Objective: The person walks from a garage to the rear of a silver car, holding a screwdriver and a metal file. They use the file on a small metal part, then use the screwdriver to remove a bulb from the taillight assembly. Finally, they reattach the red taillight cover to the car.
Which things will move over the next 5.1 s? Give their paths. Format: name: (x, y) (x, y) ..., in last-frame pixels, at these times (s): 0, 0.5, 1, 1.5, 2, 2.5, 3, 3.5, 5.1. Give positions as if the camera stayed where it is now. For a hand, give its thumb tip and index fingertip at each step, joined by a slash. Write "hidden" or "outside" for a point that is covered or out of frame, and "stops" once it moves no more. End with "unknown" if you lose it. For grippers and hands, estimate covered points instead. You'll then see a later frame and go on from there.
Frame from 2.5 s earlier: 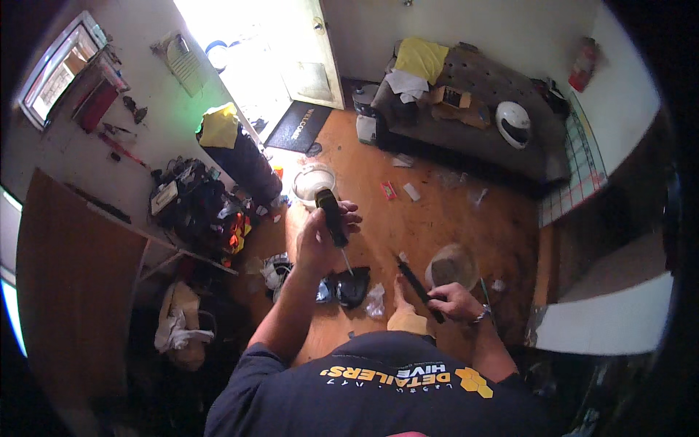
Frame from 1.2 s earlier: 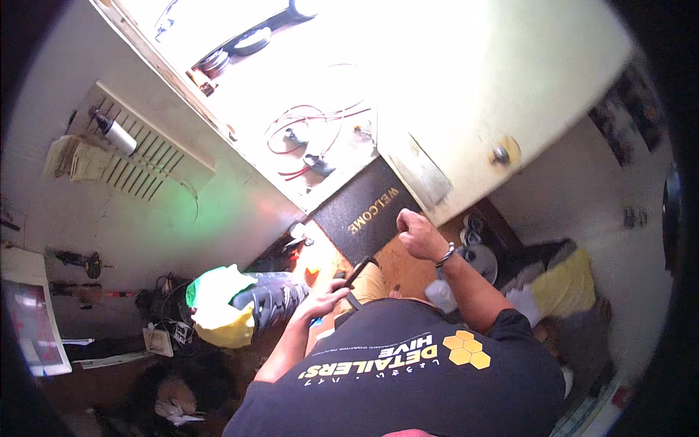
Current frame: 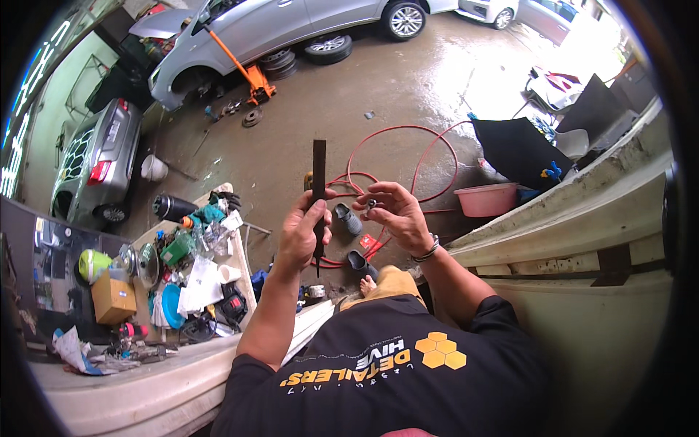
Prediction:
flat metal file: (319, 202) (312, 193) (300, 192) (305, 158) (322, 107) (381, 84) (360, 41) (405, 3) outside
black and yellow screwdriver: (308, 181) (306, 174) (293, 172) (332, 128) (362, 97) (384, 76) (399, 25) outside outside
small metal-based light bulb: (370, 206) (360, 209) (349, 198) (353, 144) (376, 97) (423, 89) (411, 36) (425, 0) (524, 3)
left hand: (322, 203)/(330, 195) (315, 197)/(325, 188) (302, 192)/(310, 183) (307, 160)/(314, 155) (323, 109)/(329, 105) (383, 85)/(389, 85) (361, 40)/(365, 39) (406, 3)/(409, 5) outside
right hand: (374, 211)/(372, 188) (373, 209)/(367, 190) (360, 196)/(350, 173) (362, 148)/(358, 128) (383, 97)/(379, 90) (431, 90)/(431, 83) (414, 36)/(414, 33) (428, 1)/outside (525, 4)/(523, 3)

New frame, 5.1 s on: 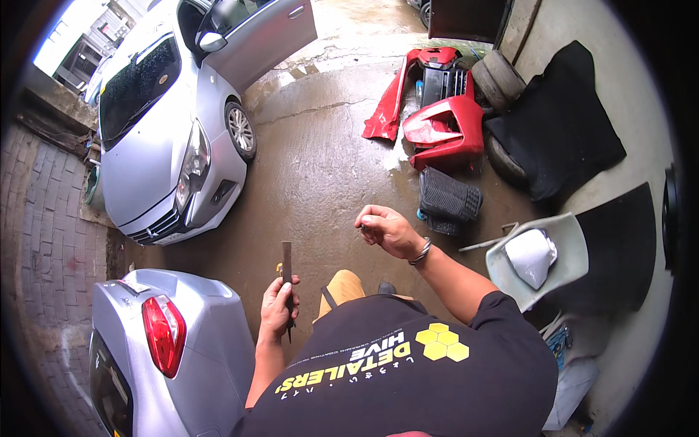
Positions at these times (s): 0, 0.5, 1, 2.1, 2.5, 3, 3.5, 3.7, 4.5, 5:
flat metal file: (287, 286) (300, 59) outside outside outside outside outside outside outside outside
black and yellow screwdriver: (280, 272) (296, 54) outside outside outside outside outside outside outside outside
small metal-based light bulb: (360, 226) hidden hidden hidden hidden hidden hidden hidden hidden outside
left hand: (289, 283)/(296, 280) (300, 60)/(305, 63) outside outside outside outside outside outside outside outside
right hand: (365, 219)/(359, 225) (432, 179)/(432, 184) (390, 74)/(391, 77) outside outside outside outside outside outside outside

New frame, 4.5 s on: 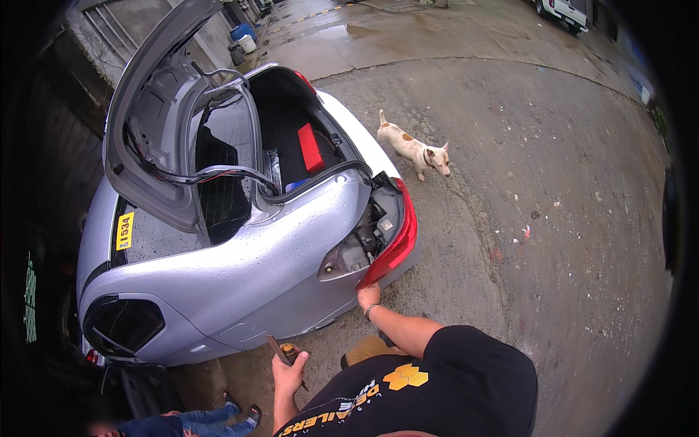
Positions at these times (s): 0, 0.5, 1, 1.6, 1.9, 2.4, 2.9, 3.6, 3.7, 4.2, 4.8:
flat metal file: (284, 358) (304, 289) (287, 304) (361, 244) (365, 239) (350, 249) (346, 245) (349, 242) (349, 242) (352, 244) (353, 246)
black and yellow screwdriver: (289, 353) (311, 287) (296, 300) (347, 258) (373, 237) (360, 250) (356, 248) (357, 245) stops
small metal-based light bulb: hidden (336, 294) (326, 291) (385, 239) (395, 242) (406, 231) (402, 241) (396, 244) (396, 244) (401, 239) (403, 241)
white wired bulb socket: (349, 285) (343, 279) (337, 276) (376, 236) (380, 237) (375, 251) (372, 251) (373, 250) stops
left hand: (306, 353)/(297, 353) (320, 289)/(314, 288) (309, 301)/(304, 297) (367, 248)/(367, 230) (376, 244)/(376, 230) (373, 253)/(373, 245) stops
right hand: (357, 279)/(359, 279) (347, 274)/(342, 278) (344, 272)/(330, 278) (375, 227)/(371, 241) (383, 229)/(380, 240) (407, 236)/(402, 230) (402, 245)/(397, 239) (399, 240)/(393, 241) (399, 238)/(392, 237) (403, 241)/(403, 233) (405, 244)/(405, 237)

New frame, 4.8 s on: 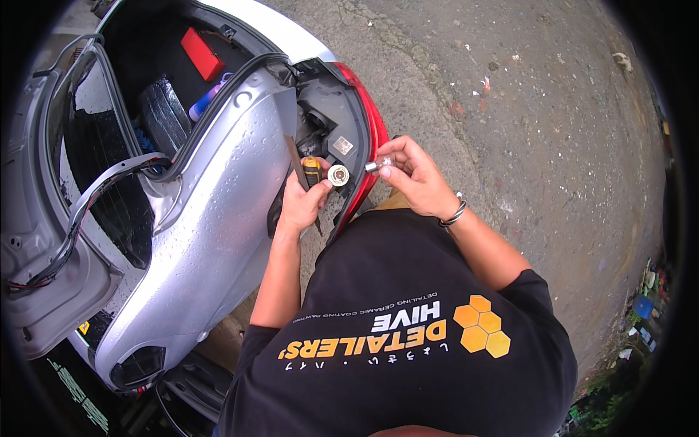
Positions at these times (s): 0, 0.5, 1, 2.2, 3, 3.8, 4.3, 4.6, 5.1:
flat metal file: (301, 179) (301, 179) (303, 180) (310, 183) (427, 151) (566, 143) (571, 137) (555, 150) (515, 141)
black and yellow screwdriver: (313, 176) (313, 176) (314, 177) (321, 184) (438, 140) (534, 159) (539, 146) (509, 151) (478, 159)
small metal-based light bulb: (378, 165) (379, 165) (378, 162) (400, 164) (456, 161) (547, 160) (552, 152) (529, 157) (508, 166)
white wired bulb socket: (339, 175) (339, 176) (340, 177) (335, 205) hidden hidden hidden hidden hidden
left hand: (328, 182)/(327, 168) (329, 183)/(328, 170) (330, 184)/(329, 170) (330, 192)/(322, 176) (431, 157)/(433, 133) (552, 178)/(547, 143) (556, 161)/(553, 137) (533, 165)/(527, 144) (508, 177)/(496, 152)
right hand: (384, 170)/(379, 155) (385, 171)/(380, 156) (384, 165)/(377, 154) (415, 168)/(404, 154) (440, 192)/(447, 174) (560, 172)/(553, 167) (568, 168)/(558, 160) (563, 172)/(546, 167) (532, 183)/(515, 142)

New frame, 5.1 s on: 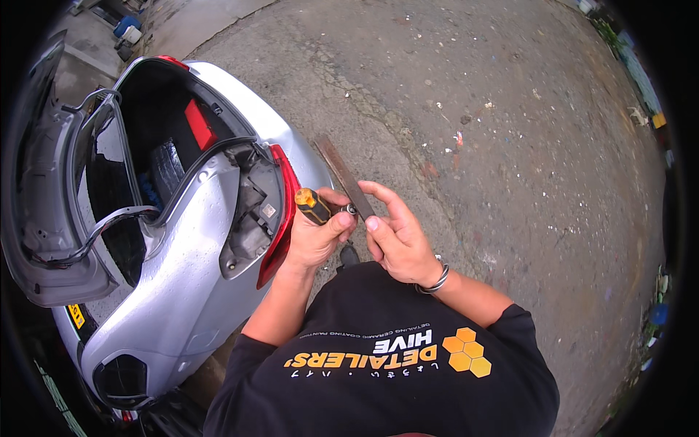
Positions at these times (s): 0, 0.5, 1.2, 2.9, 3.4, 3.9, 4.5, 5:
flat metal file: (352, 188) (353, 190) (359, 186) (361, 187) (361, 187) (363, 185) stops
black and yellow screwdriver: (315, 209) (316, 205) (317, 193) (323, 197) (319, 196) (324, 195) (331, 197) (335, 200)
small metal-based light bulb: (349, 210) (349, 208) (350, 197) (354, 198) (352, 196) (356, 198) (364, 203) (367, 206)
left hand: (343, 218)/(341, 201) (345, 213)/(342, 200) (348, 202)/(346, 191) (354, 203)/(351, 193) (349, 199)/(347, 190) (354, 201)/(352, 192) (360, 203)/(358, 196) (363, 208)/(362, 199)
right hand: (371, 220)/(362, 189) (367, 220)/(360, 184) (371, 215)/(366, 180) (373, 214)/(369, 181) (373, 214)/(369, 182) (374, 210)/(370, 178) (378, 212)/(375, 178) (379, 211)/(376, 180)

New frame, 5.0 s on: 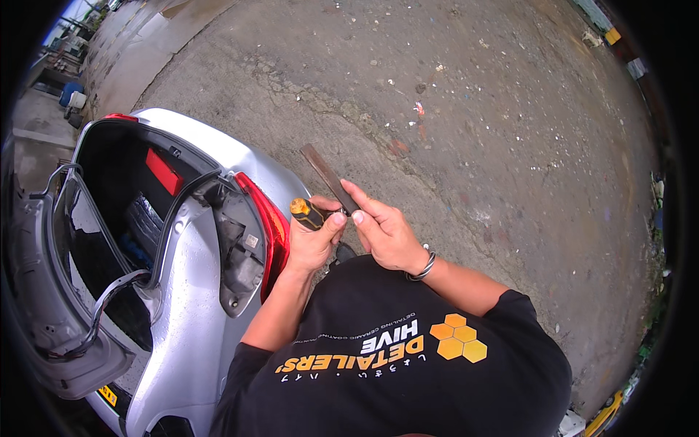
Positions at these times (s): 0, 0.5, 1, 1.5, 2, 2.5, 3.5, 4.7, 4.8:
flat metal file: (337, 190) (340, 191) (342, 191) (352, 183) (359, 181) (359, 182) (349, 189) (351, 177) (352, 178)
black and yellow screwdriver: (309, 216) (305, 210) (302, 206) (298, 204) (305, 225) (311, 225) (307, 204) (317, 201) (318, 202)
small metal-based light bulb: (343, 212) (338, 205) (336, 200) (334, 197) (339, 226) (337, 223) (342, 196) (350, 193) (351, 194)
left hand: (339, 216)/(336, 207) (334, 208)/(332, 200) (331, 203)/(328, 195) (327, 201)/(325, 193) (332, 231)/(336, 217) (323, 227)/(331, 214) (337, 201)/(337, 187) (342, 195)/(342, 186) (343, 195)/(343, 186)

